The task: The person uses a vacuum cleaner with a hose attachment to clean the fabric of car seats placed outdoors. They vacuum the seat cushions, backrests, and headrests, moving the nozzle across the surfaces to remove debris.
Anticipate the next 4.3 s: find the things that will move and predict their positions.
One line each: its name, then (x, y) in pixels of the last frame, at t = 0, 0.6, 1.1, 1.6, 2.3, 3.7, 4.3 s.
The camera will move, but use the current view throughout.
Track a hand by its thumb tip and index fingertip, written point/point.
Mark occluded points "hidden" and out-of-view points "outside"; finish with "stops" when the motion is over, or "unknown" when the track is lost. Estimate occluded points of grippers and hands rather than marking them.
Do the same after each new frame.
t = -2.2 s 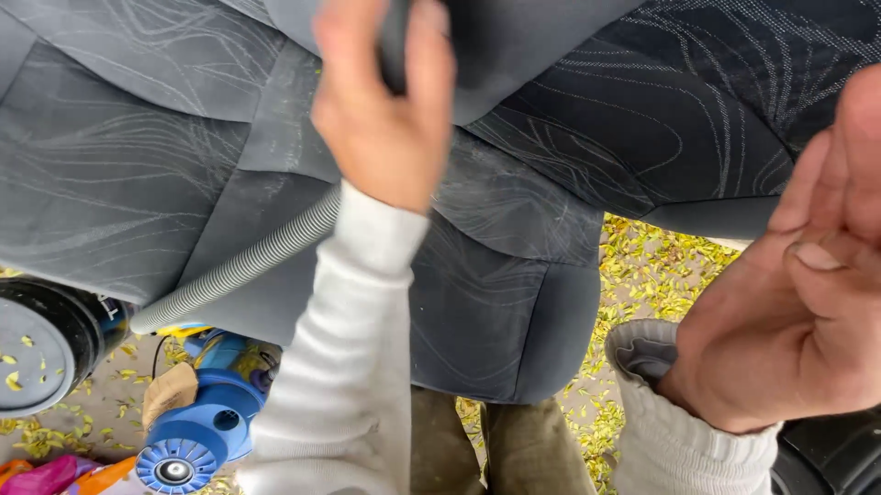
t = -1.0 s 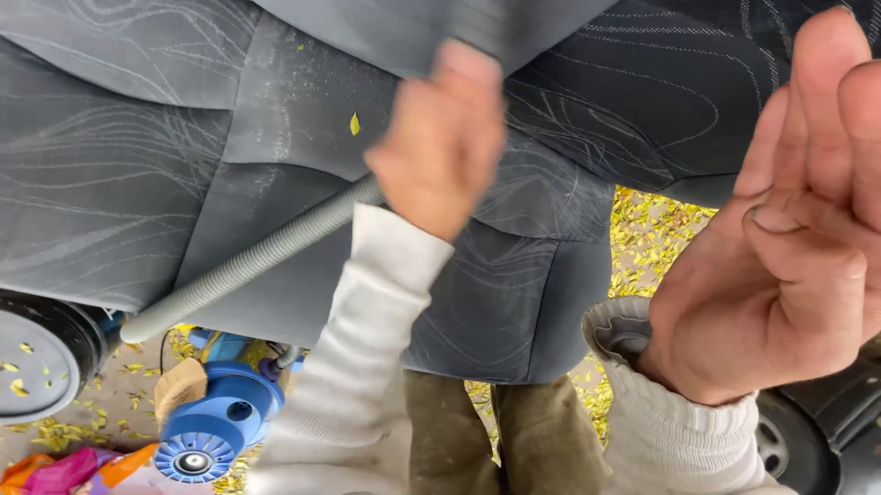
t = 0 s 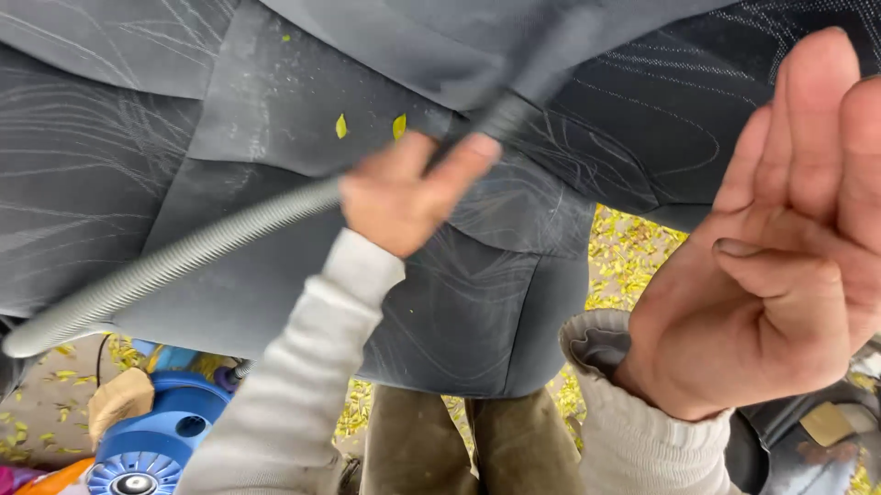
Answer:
black vacuum nozzle with grey ribbed hose: (489, 127) (506, 133) (426, 135) (479, 151) (455, 97) (541, 29) (711, 52)
left hand: (443, 142)/(453, 137) (449, 154)/(461, 137) (485, 164)/(438, 134) (471, 143)/(416, 124) (432, 100)/(376, 60) (424, 92)/outside (551, 72)/outside
right hand: (751, 252)/(821, 114) (795, 227)/(744, 185) (761, 227)/(741, 254) unknown

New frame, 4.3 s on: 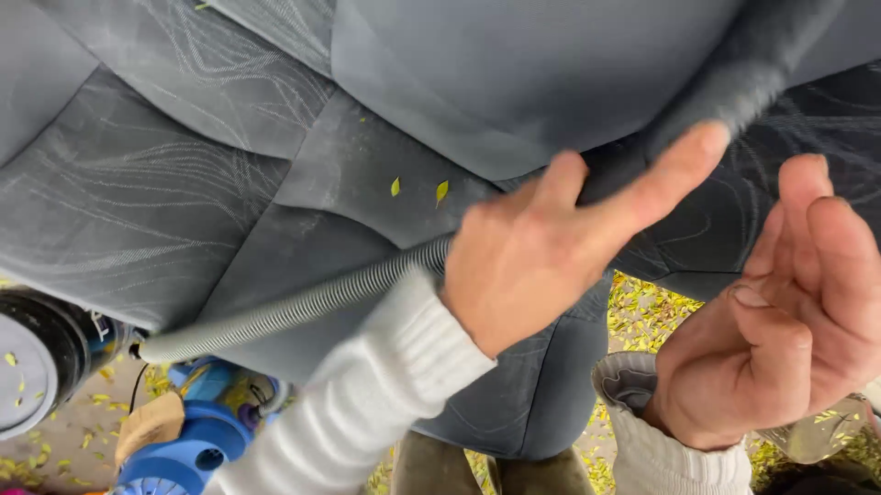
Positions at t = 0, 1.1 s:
black vacuum nozzle with grey ribbed hose: (661, 144) outside
left hand: (568, 150)/(619, 87) outside
right hand: (757, 305)/(821, 211) outside

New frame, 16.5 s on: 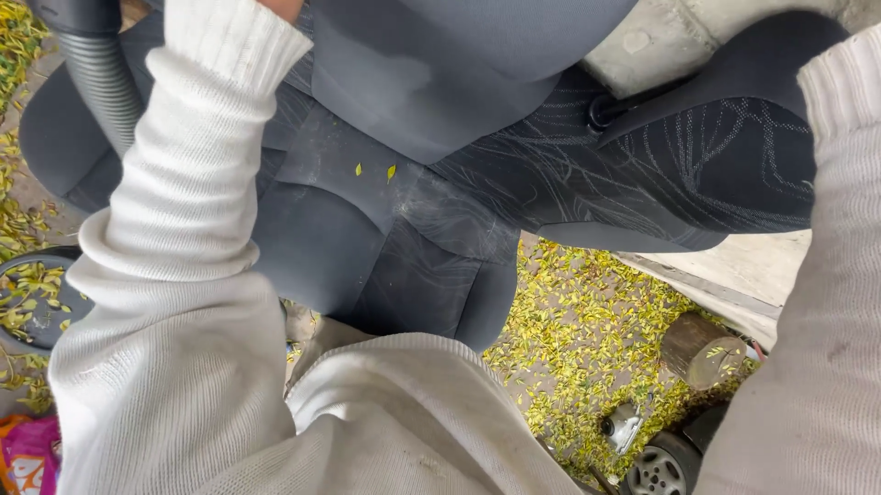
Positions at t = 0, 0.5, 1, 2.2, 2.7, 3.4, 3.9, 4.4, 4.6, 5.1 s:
black vacuum nozzle with grey ribbed hose: hidden (299, 60) (194, 466) outside outside (43, 402) (384, 467) outside (234, 485) outside
grey fabric car bench seat with headrests: (385, 144) (385, 144) (385, 144) (385, 144) (385, 144) (385, 144) (385, 144) (385, 144) (385, 144) (392, 188)

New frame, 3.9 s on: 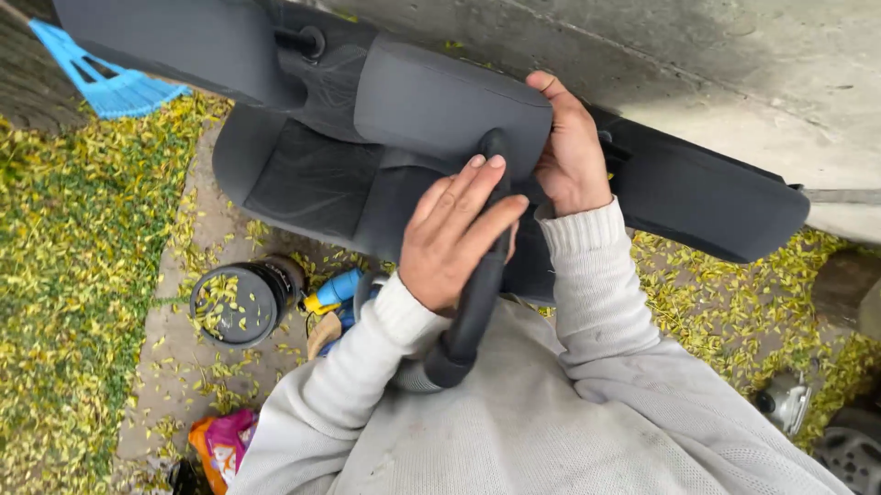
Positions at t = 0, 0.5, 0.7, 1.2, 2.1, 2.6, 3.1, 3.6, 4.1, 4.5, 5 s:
black vacuum nozzle with grey ribbed hose: (482, 261) (464, 274) (397, 251) (496, 271) (626, 256) (585, 234) (607, 252) (530, 241) (439, 234) (382, 232) (338, 221)
grey fabric car bench seat with headrests: (440, 172) (440, 172) (440, 172) (461, 168) (475, 172) (464, 151) (457, 164) (457, 184) stops
left hand: (492, 219)/(503, 191) (476, 210)/(475, 184) (427, 180)/(415, 146) (492, 185)/(491, 149) (606, 196)/(608, 159) (581, 215)/(586, 188) (584, 222)/(601, 205) (536, 209)/(548, 191) (487, 215)/(494, 202) (429, 195)/(416, 181) (384, 181)/(360, 162)
right hand: (535, 90)/(523, 80) (522, 105)/(517, 88) (529, 103)/(522, 90) (535, 126)/(538, 113) (566, 187)/(582, 185) (572, 166)/(589, 160) (563, 132)/(583, 115) (544, 117)/(565, 95) (545, 110)/(567, 90) (539, 104)/(567, 94) (550, 103)/(565, 102)

